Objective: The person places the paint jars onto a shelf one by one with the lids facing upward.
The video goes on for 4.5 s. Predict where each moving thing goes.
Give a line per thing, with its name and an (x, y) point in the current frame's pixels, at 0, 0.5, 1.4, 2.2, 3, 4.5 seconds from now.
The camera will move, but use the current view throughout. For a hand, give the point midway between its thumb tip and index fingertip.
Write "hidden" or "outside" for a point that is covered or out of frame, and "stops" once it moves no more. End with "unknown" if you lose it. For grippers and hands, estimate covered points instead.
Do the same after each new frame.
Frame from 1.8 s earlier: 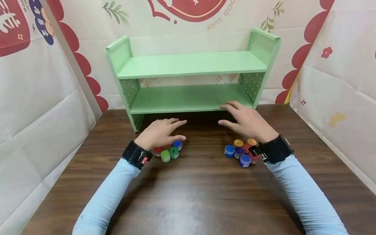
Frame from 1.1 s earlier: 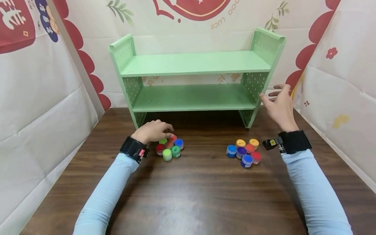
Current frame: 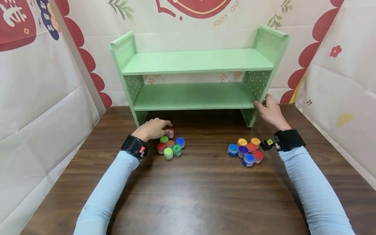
coral-red-lidded paint jar: (170, 133) (170, 132) (171, 113) (137, 65) stops
left hand: (178, 129) (178, 131) (178, 111) (145, 64) (143, 60) (161, 90)

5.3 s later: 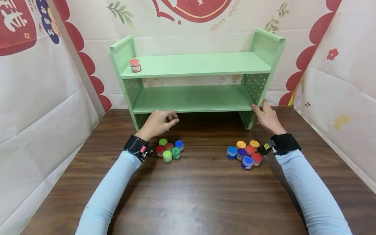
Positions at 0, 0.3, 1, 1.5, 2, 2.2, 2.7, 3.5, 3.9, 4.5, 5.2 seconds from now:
blue-lidded paint jar: (179, 146) (179, 146) (178, 143) (177, 140) (177, 139) (177, 138) (177, 137) (176, 133) (174, 121) (174, 102) (151, 67)
left hand: (184, 120) (187, 131) (186, 141) (186, 140) (185, 137) (186, 137) (185, 136) (184, 131) (182, 119) (181, 99) (157, 63)

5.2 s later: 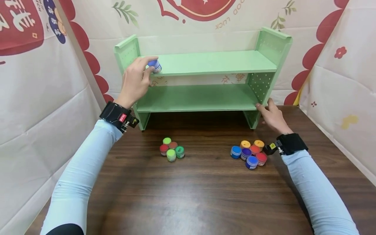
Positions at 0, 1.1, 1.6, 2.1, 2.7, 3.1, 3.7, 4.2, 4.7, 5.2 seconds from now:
lime-green-lidded paint jar: (167, 142) (167, 142) (167, 142) (167, 142) (167, 142) (167, 140) (168, 139) (172, 137) stops
left hand: (161, 62) (160, 63) (161, 70) (178, 107) (179, 136) (178, 140) (178, 139) (182, 134) stops

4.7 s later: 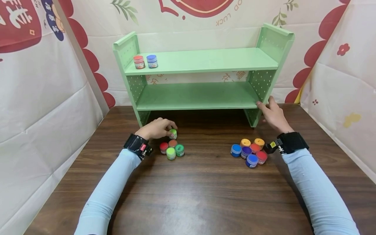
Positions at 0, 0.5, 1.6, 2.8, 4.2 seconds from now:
lime-green-lidded paint jar: (173, 134) (173, 134) (174, 129) (163, 68) (168, 60)
left hand: (181, 133) (182, 133) (183, 126) (169, 65) (175, 60)

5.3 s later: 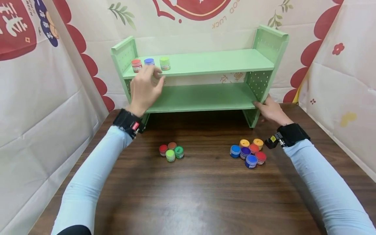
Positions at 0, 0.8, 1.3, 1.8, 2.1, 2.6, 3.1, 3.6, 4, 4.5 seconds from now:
brown-lidded paint jar: (172, 146) (172, 145) (172, 143) (173, 140) (173, 139) (173, 138) (174, 138) (173, 137) (174, 135) (175, 122)
left hand: (169, 76) (181, 145) (179, 141) (180, 137) (181, 139) (181, 136) (181, 137) (181, 135) (181, 132) (183, 119)

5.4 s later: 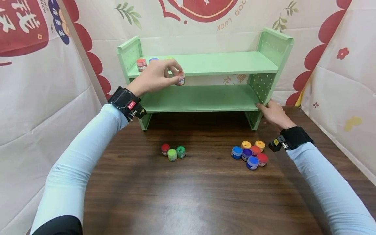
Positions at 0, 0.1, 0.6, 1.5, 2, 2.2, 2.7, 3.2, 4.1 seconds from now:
brown-lidded paint jar: (180, 78) (182, 72) (186, 66) stops
left hand: (187, 77) (189, 71) (194, 64) (195, 61) (188, 67) (184, 80) (181, 116) (184, 139) (189, 147)

